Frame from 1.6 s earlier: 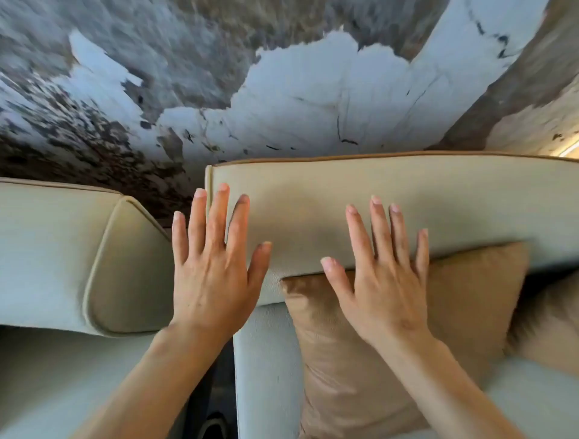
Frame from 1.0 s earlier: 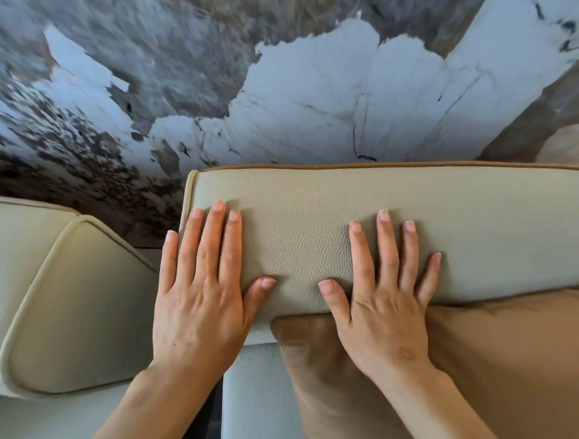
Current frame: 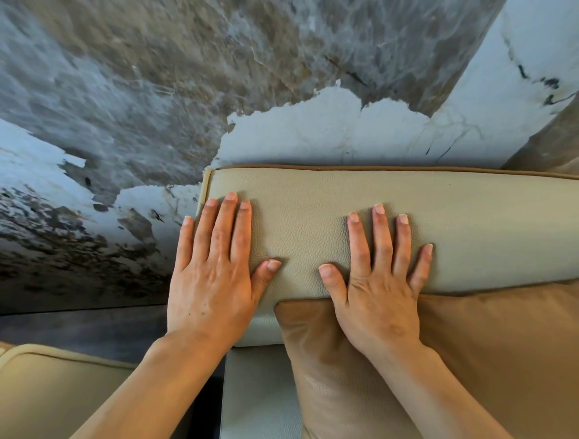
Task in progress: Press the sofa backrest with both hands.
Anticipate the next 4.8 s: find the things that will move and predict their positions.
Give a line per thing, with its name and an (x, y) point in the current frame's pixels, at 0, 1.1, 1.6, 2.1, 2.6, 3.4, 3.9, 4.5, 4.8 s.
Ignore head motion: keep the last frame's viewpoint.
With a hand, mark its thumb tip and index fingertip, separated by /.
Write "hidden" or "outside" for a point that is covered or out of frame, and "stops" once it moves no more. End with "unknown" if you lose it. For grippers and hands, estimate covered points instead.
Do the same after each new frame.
cream leather sofa section with brown pillows: (403, 299) (437, 305) stops
cream leather sofa section with cream pillows: (50, 394) (50, 394) (50, 394) (50, 394) (50, 394) outside (1, 373) (18, 345) (11, 348)
left hand: (271, 255)/(234, 204) outside unknown

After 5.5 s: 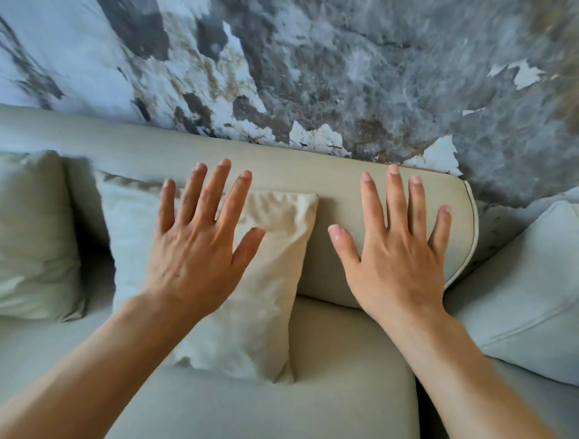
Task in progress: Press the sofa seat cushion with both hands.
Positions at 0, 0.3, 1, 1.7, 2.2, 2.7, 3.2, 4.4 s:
cream leather sofa section with cream pillows: (208, 308) (208, 308) (208, 308) (208, 308) (208, 308) (208, 308) (208, 308) outside
left hand: (248, 227)/(230, 172) outside unknown
right hand: (333, 225)/(367, 175) (181, 256)/(262, 151) unknown

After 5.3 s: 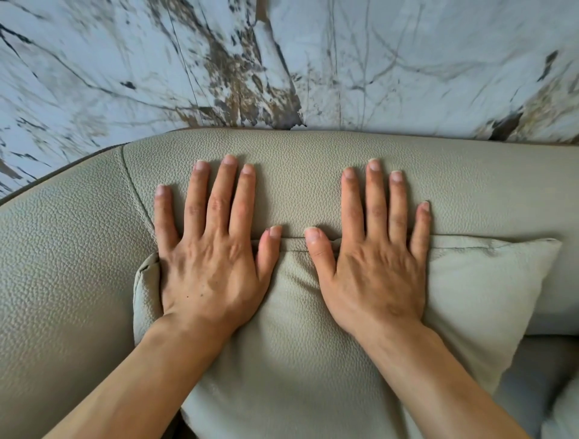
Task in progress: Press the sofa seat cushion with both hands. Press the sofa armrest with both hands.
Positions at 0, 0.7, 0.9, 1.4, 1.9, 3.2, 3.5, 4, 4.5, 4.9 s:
cream leather sofa section with cream pillows: (326, 299) outside stops
left hand: (271, 223)/(238, 166) (5, 352)/outside unknown
right hand: (313, 228)/(353, 171) (413, 414)/(515, 201) unknown

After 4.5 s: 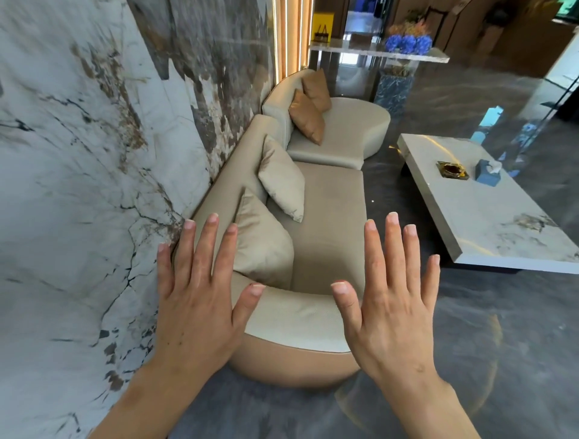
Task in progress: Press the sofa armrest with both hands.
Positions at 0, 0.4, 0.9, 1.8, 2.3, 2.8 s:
cream leather sofa section with cream pillows: (299, 240) (299, 240) (299, 240) (278, 262) (280, 250) (281, 243)
left hand: (253, 275)/(227, 227) (244, 307)/(233, 275) (260, 312)/(250, 290) (259, 306)/(259, 284) (264, 281)/(261, 264) (265, 271)/(263, 254)
right hand: (336, 273)/(371, 224) (290, 302)/(319, 270) (281, 324)/(301, 303) (283, 311)/(300, 298) (285, 291)/(301, 277) (286, 280)/(302, 267)

